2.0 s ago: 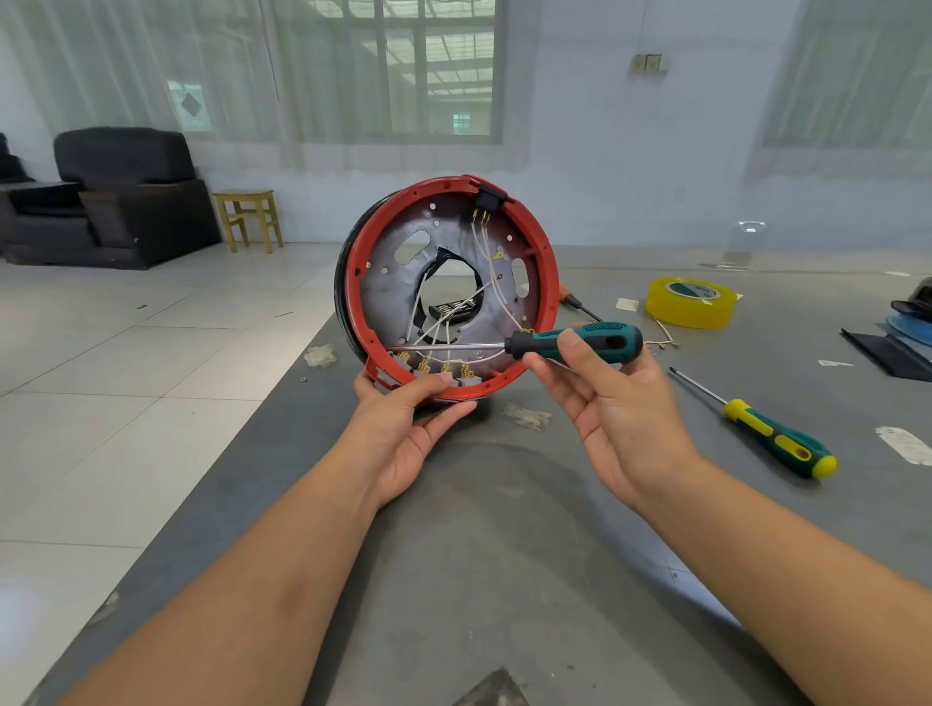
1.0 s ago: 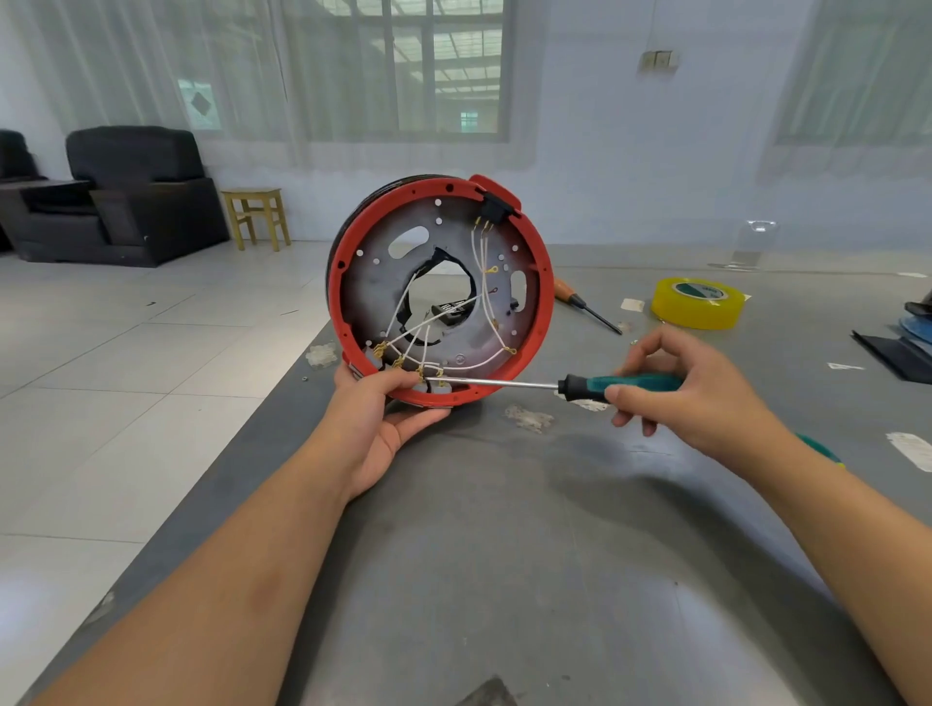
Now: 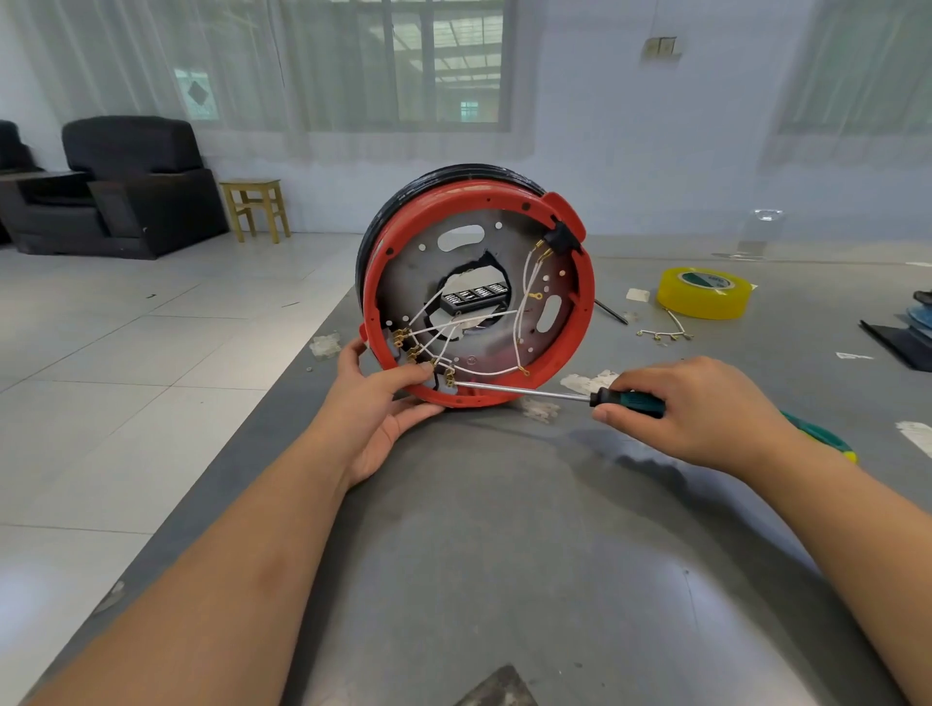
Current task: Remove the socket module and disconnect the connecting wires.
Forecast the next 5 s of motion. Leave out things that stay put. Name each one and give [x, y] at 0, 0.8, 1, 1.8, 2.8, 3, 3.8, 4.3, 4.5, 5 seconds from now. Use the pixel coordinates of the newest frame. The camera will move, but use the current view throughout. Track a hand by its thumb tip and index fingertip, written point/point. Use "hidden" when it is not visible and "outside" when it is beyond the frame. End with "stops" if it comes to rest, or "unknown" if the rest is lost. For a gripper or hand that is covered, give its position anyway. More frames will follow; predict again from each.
red and black round appliance base: [475, 287] [462, 284] [448, 283] [420, 277] [456, 280] [454, 281] [447, 280] [444, 282] [446, 281] [436, 277]
teal-handled flathead screwdriver: [588, 397] [589, 397] [583, 395] [563, 403] [578, 409] [577, 405] [578, 399] [586, 403] [583, 404] [578, 405]
short white connecting wire: [446, 344] [442, 341] [434, 337] [416, 324] [434, 338] [432, 337] [430, 337] [428, 337] [429, 338] [422, 335]
left hand: [434, 376]/[389, 329] [442, 393]/[397, 339] [440, 388]/[395, 341] [430, 378]/[389, 347] [437, 390]/[402, 341] [437, 388]/[398, 341] [438, 388]/[404, 344] [435, 394]/[415, 354] stops
right hand: [601, 405]/[603, 396] [604, 411]/[596, 383] [596, 413]/[597, 388] [568, 432]/[606, 415] [592, 415]/[579, 410] [590, 416]/[583, 398] [592, 420]/[592, 390] [598, 413]/[598, 399] [596, 416]/[595, 402] [590, 420]/[582, 396]

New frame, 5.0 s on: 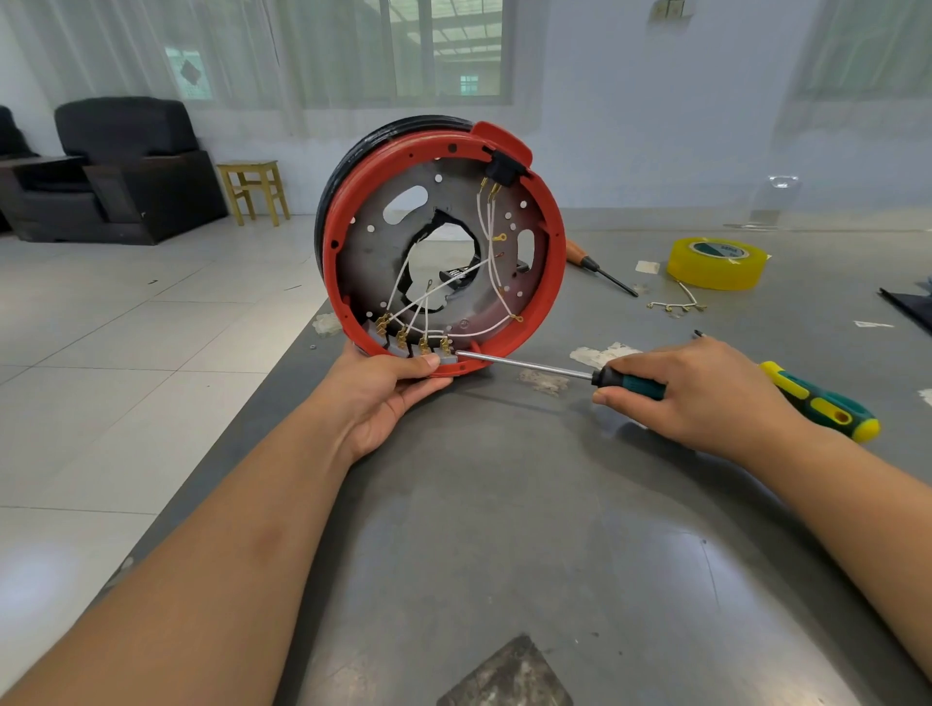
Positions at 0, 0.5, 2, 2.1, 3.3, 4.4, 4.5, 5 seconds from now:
red and black round appliance base: [440, 247] [416, 238] [435, 236] [437, 235] [413, 229] [451, 249] [454, 249] [467, 254]
teal-handled flathead screwdriver: [590, 376] [577, 375] [591, 369] [591, 369] [573, 376] stops
short white connecting wire: [427, 309] [410, 302] [424, 307] [425, 308] [410, 301] [438, 312] [441, 314] [448, 320]
right hand: [603, 391]/[593, 367] [585, 391]/[585, 373] [595, 384]/[599, 361] [589, 379]/[594, 360] stops

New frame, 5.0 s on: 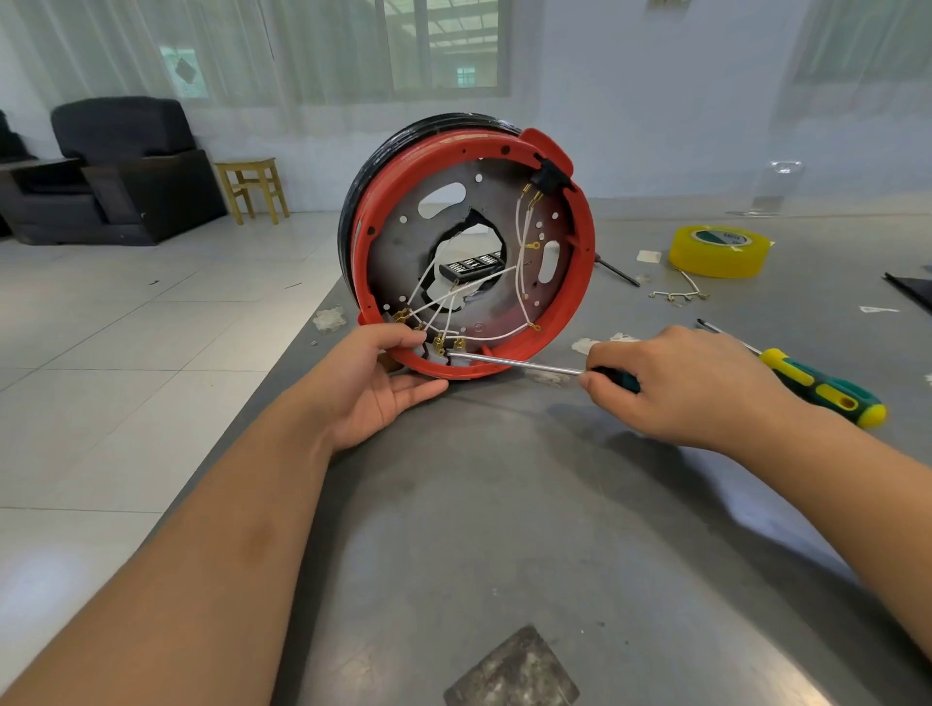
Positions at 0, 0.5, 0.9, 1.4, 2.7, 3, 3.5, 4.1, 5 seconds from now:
red and black round appliance base: [466, 246] [450, 246] [451, 246] [454, 247] [433, 244] [438, 246] [429, 242] [403, 233] [386, 231]
teal-handled flathead screwdriver: [577, 373] [571, 377] [569, 383] [571, 385] [574, 367] [576, 380] [563, 384] [550, 385] [544, 376]
short white connecting wire: [449, 313] [442, 314] [440, 314] [442, 315] [437, 310] [440, 314] [432, 310] [409, 304] [398, 309]
left hand: [427, 346]/[420, 345] [419, 355]/[417, 342] [422, 358]/[415, 340] [426, 364]/[417, 343] [423, 365]/[410, 335] [425, 368]/[408, 330] [421, 365]/[406, 337] [411, 357]/[406, 341] [405, 348]/[406, 338]
right hand: [585, 369]/[590, 373] [578, 374]/[582, 374] [580, 379]/[581, 386] [580, 380]/[581, 399] [585, 363]/[592, 364] [587, 374]/[591, 371] [574, 380]/[587, 384] [559, 382]/[575, 392] [552, 379]/[564, 384]

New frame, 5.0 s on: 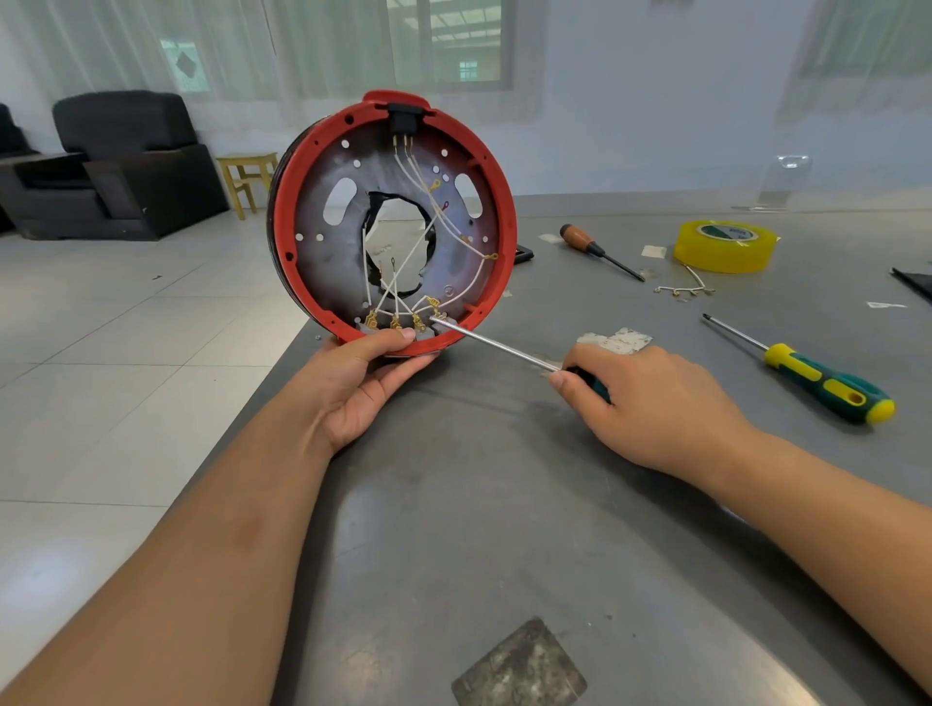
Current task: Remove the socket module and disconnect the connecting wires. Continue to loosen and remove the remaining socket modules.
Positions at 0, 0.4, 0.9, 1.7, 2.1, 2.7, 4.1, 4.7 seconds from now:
red and black round appliance base: [392, 224] [400, 227] [447, 239] [470, 244] [469, 243] [441, 237] stops
teal-handled flathead screwdriver: [553, 368] [591, 386] [592, 407] [586, 399] stops
short white connecting wire: [403, 303] [408, 304] [433, 309] [439, 307] [446, 305] [481, 313] [620, 292] [632, 283]
left hand: [411, 342]/[412, 332] [412, 339]/[405, 324] [431, 349]/[409, 319] [443, 356]/[416, 312] [443, 356]/[415, 318] [432, 341]/[407, 321] [444, 323]/[402, 300] [443, 324]/[400, 301]
right hand: [559, 373]/[570, 379] [593, 395]/[609, 379] [591, 413]/[596, 389] [451, 326]/[459, 322] [463, 325]/[463, 330] [485, 331]/[487, 345] [639, 301]/[625, 302] [595, 311]/[633, 292]

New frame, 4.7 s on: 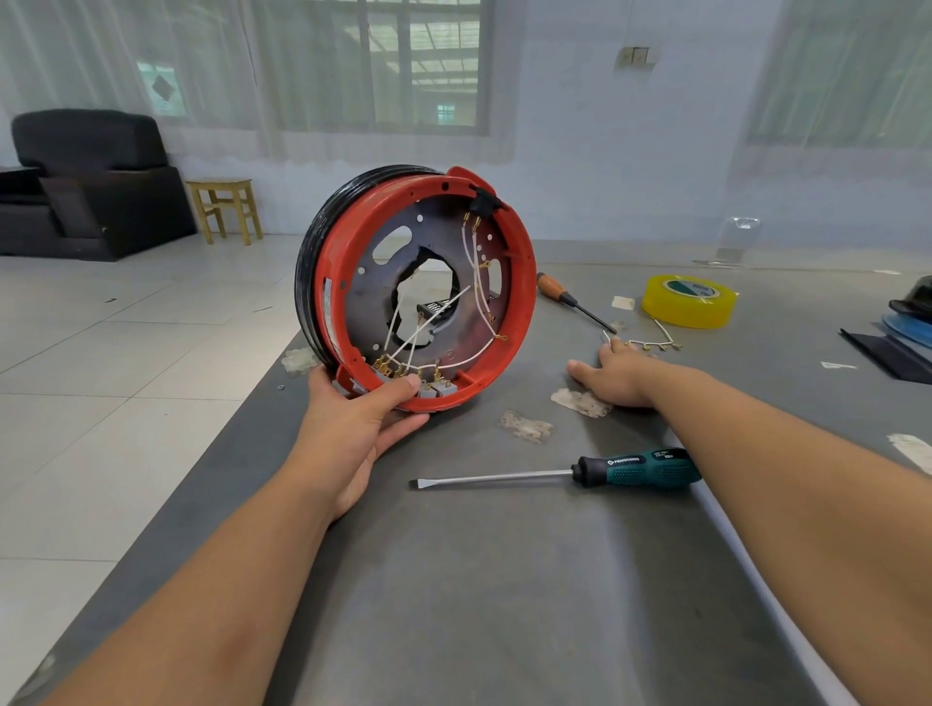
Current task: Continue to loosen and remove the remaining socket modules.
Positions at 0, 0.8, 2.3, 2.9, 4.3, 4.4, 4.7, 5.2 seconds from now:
red and black round appliance base: [415, 288] [418, 288] [425, 287] [439, 284] [472, 298] [477, 299] [481, 301] [466, 302]
teal-handled flathead screwdriver: [568, 472] [568, 472] [568, 472] [568, 472] [623, 445] [626, 443] [621, 453] [617, 459]
left hand: [416, 380]/[371, 353] [416, 374]/[380, 359] [428, 389]/[442, 402] [429, 389]/[434, 389] [451, 398]/[419, 383] [453, 396]/[419, 382] [456, 389]/[421, 391] [454, 401]/[401, 370]
right hand: [570, 364]/[606, 345] [535, 344]/[544, 329] [501, 364]/[495, 348] [505, 364]/[501, 360] [621, 425]/[623, 437] [621, 428]/[628, 434] [618, 437]/[628, 446] [612, 442]/[639, 459]

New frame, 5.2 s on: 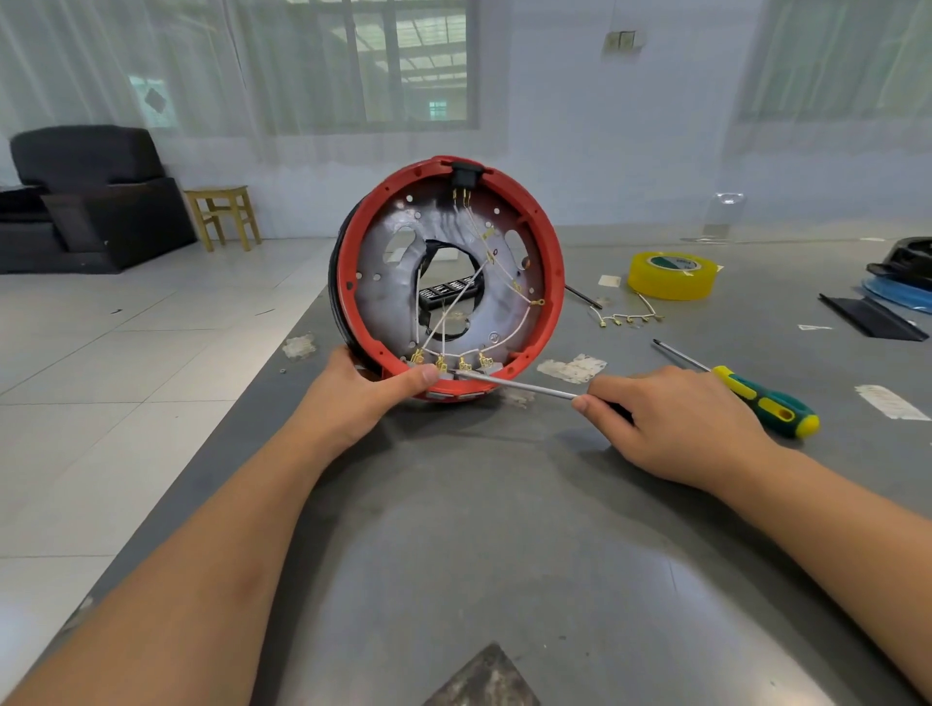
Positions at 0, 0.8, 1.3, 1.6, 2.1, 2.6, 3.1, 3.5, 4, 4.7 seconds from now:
red and black round appliance base: [447, 278] [457, 281] [460, 282] [465, 284] [464, 283] [459, 280] [450, 279] [458, 281] [468, 282] [457, 282]
left hand: [438, 366]/[393, 347] [450, 397]/[382, 345] [451, 393]/[388, 338] [452, 404]/[388, 335] [451, 402]/[387, 332] [452, 395]/[385, 336] [445, 383]/[380, 344] [449, 390]/[384, 344] [445, 398]/[401, 348] [442, 404]/[420, 359]
right hand: [584, 396]/[613, 414] [578, 403]/[601, 417] [576, 403]/[600, 422] [577, 408]/[604, 429] [578, 409]/[604, 426] [576, 406]/[593, 419] [573, 398]/[602, 412] [583, 394]/[604, 411] [578, 394]/[609, 411] [564, 400]/[593, 413]

